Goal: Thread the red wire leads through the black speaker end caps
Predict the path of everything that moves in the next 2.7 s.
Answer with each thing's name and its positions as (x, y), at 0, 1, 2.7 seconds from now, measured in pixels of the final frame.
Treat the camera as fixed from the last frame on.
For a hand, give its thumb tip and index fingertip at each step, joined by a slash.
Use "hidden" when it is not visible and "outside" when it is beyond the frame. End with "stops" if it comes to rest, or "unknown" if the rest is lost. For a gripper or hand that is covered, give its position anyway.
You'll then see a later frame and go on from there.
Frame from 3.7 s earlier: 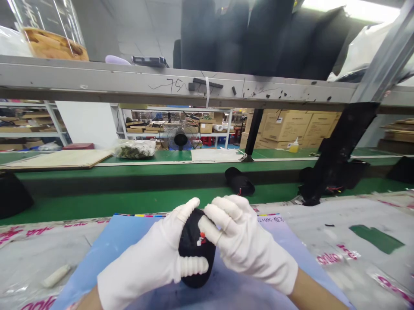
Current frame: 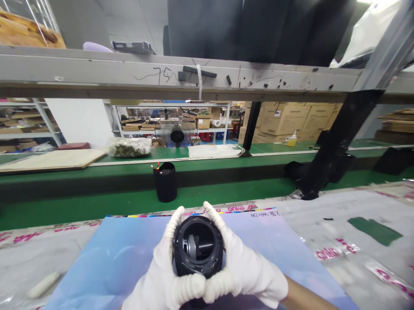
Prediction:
black cylindrical speaker housing: (199, 252) (200, 256) (197, 228)
left hand: (203, 280)/(185, 213) (206, 263)/(201, 216) (174, 227)/(177, 202)
right hand: outside/(201, 206) (210, 246)/(196, 216) (211, 219)/(211, 195)

